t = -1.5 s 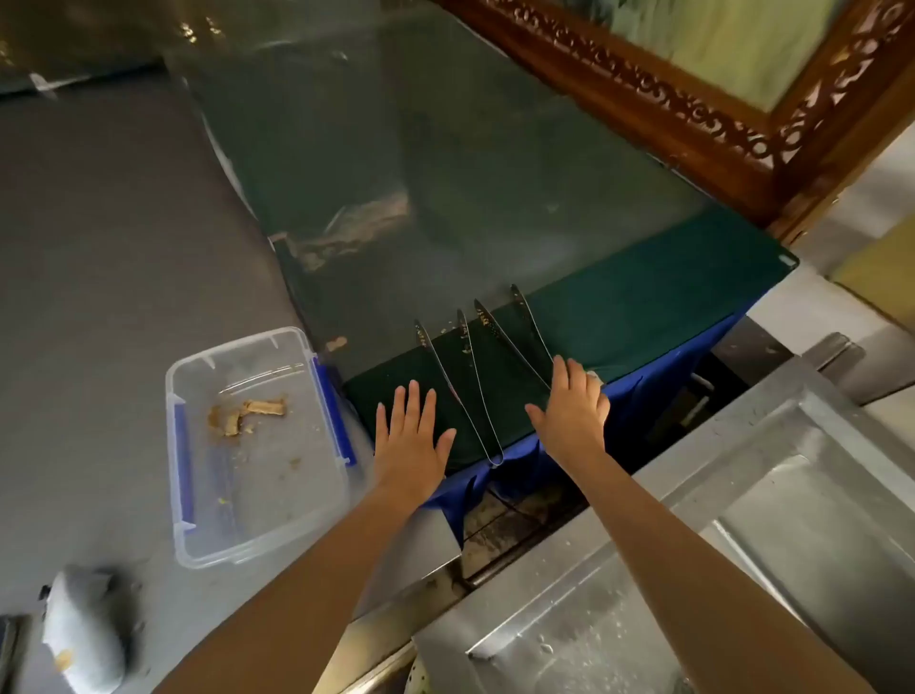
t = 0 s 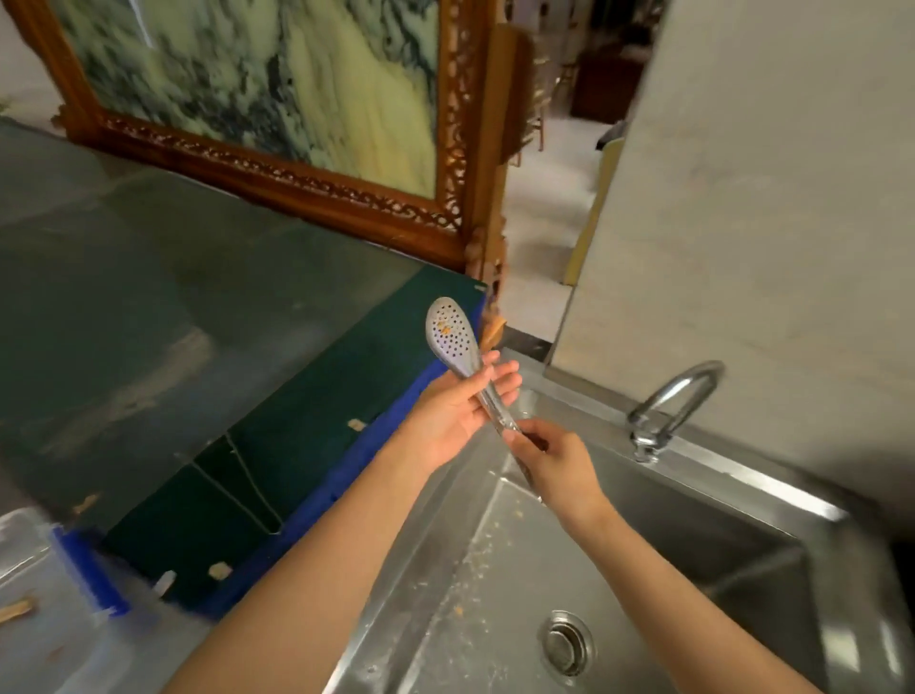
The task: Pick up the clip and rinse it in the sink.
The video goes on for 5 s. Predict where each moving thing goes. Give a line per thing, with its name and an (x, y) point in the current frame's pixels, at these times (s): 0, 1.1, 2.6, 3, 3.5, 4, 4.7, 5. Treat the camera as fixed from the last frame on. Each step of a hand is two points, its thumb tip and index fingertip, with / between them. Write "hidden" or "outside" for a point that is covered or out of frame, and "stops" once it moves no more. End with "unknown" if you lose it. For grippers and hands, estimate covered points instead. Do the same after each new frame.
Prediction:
metal tongs with perforated tips: (486, 393) (584, 510) (576, 538) (589, 541) (604, 539) (598, 535) (592, 528) (589, 530)
left hand: (490, 370)/(499, 356) (587, 477)/(597, 482) (588, 512)/(595, 517) (605, 519)/(612, 523) (625, 516)/(631, 521) (619, 513)/(624, 518) (612, 509)/(620, 512) (610, 518)/(617, 520)
right hand: (507, 431)/(506, 446) (639, 475)/(638, 442) (646, 449)/(643, 445) (641, 449)/(639, 442) (649, 468)/(648, 452) (614, 460)/(613, 466) (594, 474)/(605, 464) (603, 458)/(603, 463)

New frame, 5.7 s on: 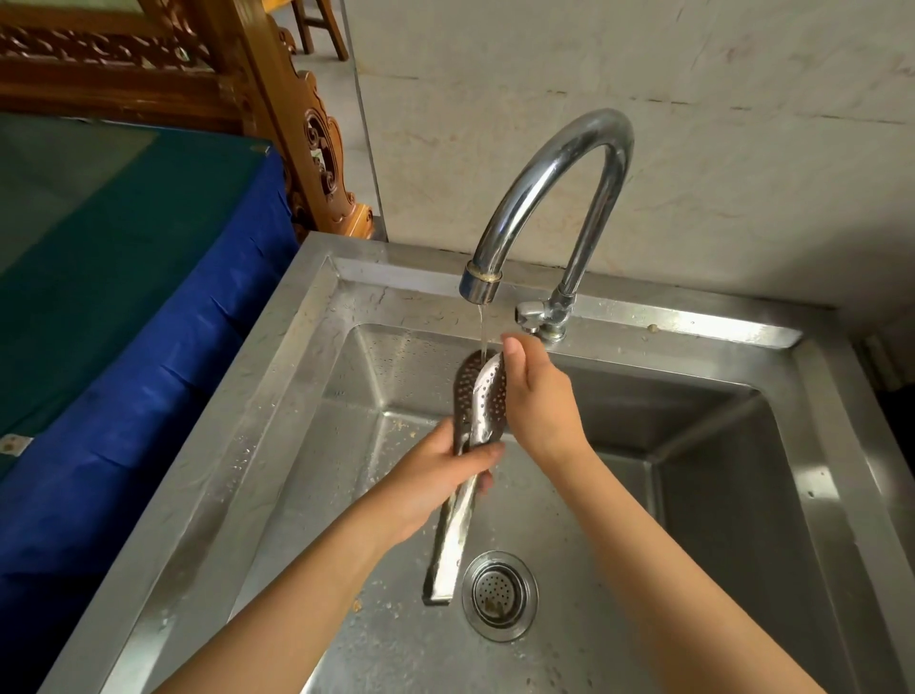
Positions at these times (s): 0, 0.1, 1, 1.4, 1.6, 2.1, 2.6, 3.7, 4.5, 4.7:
metal tongs with perforated tips: (463, 479) (461, 465) (423, 422) (423, 413) (431, 420) (433, 438) (437, 447) (442, 436) (432, 440) (442, 437)
left hand: (502, 446)/(503, 428) (504, 444)/(488, 406) (428, 428)/(411, 427) (434, 422)/(423, 406) (442, 436)/(431, 433) (449, 451)/(445, 434) (454, 455)/(439, 443) (479, 420)/(459, 431) (473, 415)/(453, 421) (476, 419)/(455, 434)
right hand: (507, 335)/(495, 339) (483, 348)/(491, 351) (481, 317)/(468, 325) (481, 287)/(469, 336) (440, 363)/(441, 315) (482, 320)/(476, 353) (483, 319)/(446, 335) (475, 337)/(473, 334) (452, 375)/(460, 359) (478, 333)/(502, 372)

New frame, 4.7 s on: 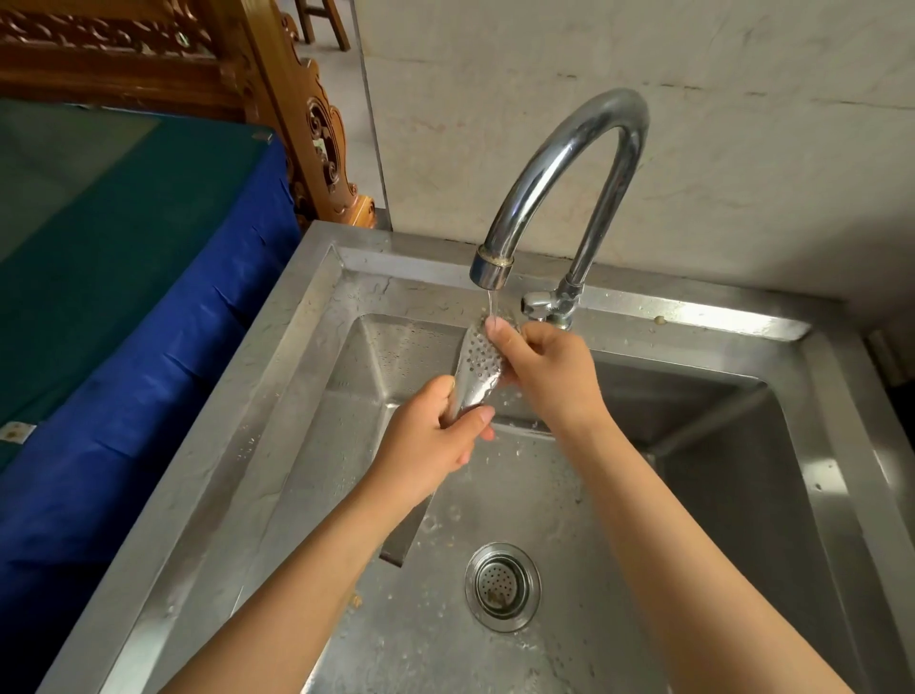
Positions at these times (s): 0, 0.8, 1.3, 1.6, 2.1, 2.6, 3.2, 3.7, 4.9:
metal tongs with perforated tips: (449, 426) (456, 422) (489, 406) (527, 386) (510, 404) (520, 419) (523, 409) (518, 420) (484, 331)
left hand: (484, 408)/(462, 424) (488, 418)/(457, 442) (460, 317)/(467, 375) (467, 293)/(498, 299) (466, 341)/(489, 339) (490, 318)/(502, 318) (499, 306)/(507, 305) (475, 287)/(523, 319) (489, 285)/(508, 271)
right hand: (486, 321)/(510, 361) (514, 280)/(528, 342) (493, 424)/(473, 429) (537, 420)/(530, 463) (518, 459)/(520, 475) (528, 472)/(552, 510) (540, 465)/(548, 471) (506, 472)/(525, 507) (482, 347)/(477, 400)

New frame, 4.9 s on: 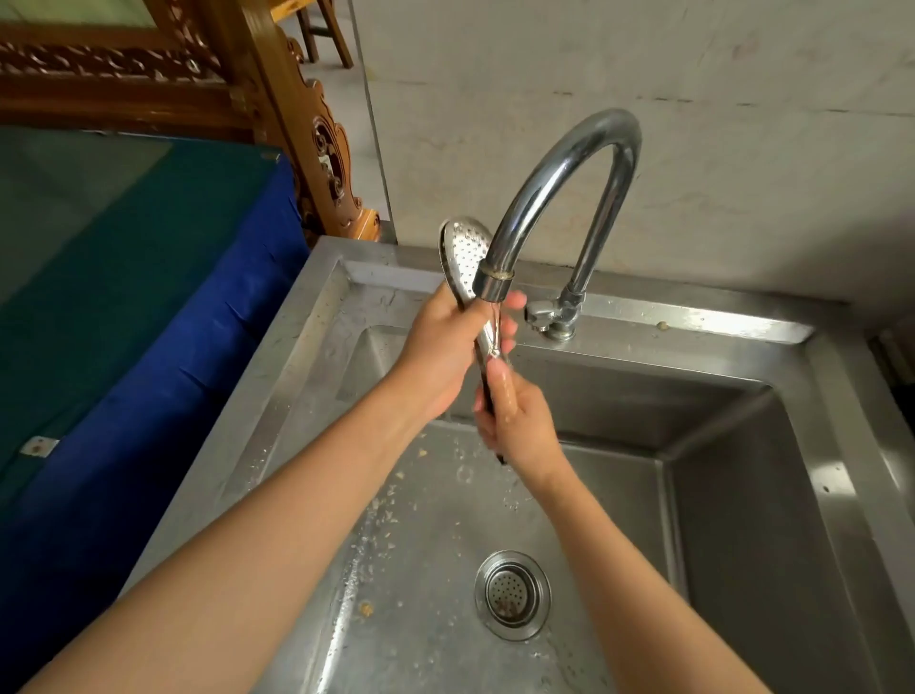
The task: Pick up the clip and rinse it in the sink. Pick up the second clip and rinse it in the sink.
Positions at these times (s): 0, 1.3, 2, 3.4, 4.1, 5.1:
metal tongs with perforated tips: (488, 341) (434, 604) outside hidden hidden (459, 667)
metal tongs with perforated tips: hidden outside outside outside outside (384, 310)
left hand: (492, 295)/(509, 282) (302, 493)/(316, 472) (214, 650)/(214, 589) outside outside (367, 172)/(410, 167)
right hand: (486, 356)/(482, 408) (468, 605)/(479, 622) outside/(493, 668) outside outside (365, 375)/(431, 478)

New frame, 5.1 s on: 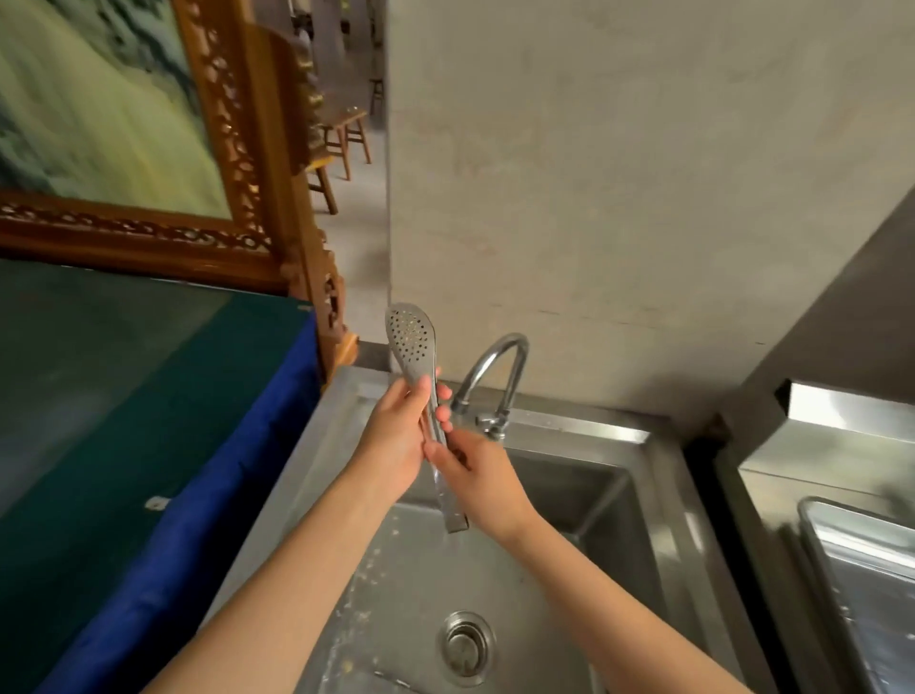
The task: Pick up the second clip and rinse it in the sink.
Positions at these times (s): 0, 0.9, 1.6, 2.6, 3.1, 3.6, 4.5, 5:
metal tongs with perforated tips: (432, 419) (445, 525) (433, 513) (430, 499) (441, 508) (437, 513) (426, 510) (436, 503)
left hand: (428, 375)/(442, 376) (451, 492)/(460, 500) (448, 486)/(451, 499) (437, 463)/(441, 494) (459, 456)/(470, 485) (439, 453)/(463, 494) (430, 453)/(452, 501) (447, 470)/(453, 480)
right hand: (428, 440)/(450, 470) (482, 522)/(481, 528) (454, 441)/(459, 455) (463, 431)/(447, 442) (462, 432)/(471, 441) (460, 423)/(459, 445) (447, 421)/(454, 447) (475, 426)/(465, 427)

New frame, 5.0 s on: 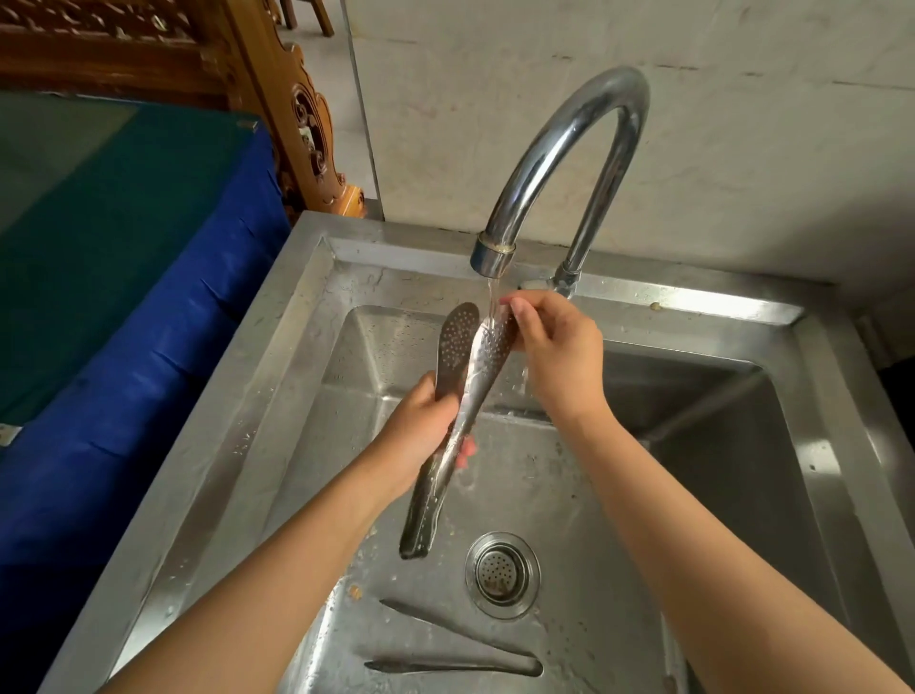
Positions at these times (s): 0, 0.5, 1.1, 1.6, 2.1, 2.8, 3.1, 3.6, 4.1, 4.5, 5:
metal tongs with perforated tips: (450, 426) (433, 413) (439, 391) (530, 379) (535, 398) (532, 407) (530, 420) (546, 449) (531, 453) (533, 440) (517, 424)
left hand: (467, 374)/(479, 390) (410, 370)/(427, 368) (419, 338)/(443, 339) (517, 340)/(525, 331) (490, 347)/(482, 347) (458, 324)/(471, 335) (488, 363)/(485, 344) (481, 352)/(501, 358) (486, 342)/(517, 349) (485, 343)/(501, 337) (479, 342)/(491, 328)
right hand: (516, 300)/(499, 303) (492, 334)/(487, 336) (498, 274)/(487, 307) (543, 439)/(539, 463) (580, 463)/(603, 497) (560, 467)/(599, 501) (546, 494)/(590, 519) (577, 499)/(579, 558) (541, 499)/(539, 539) (546, 486)/(562, 527) (535, 470)/(555, 509)

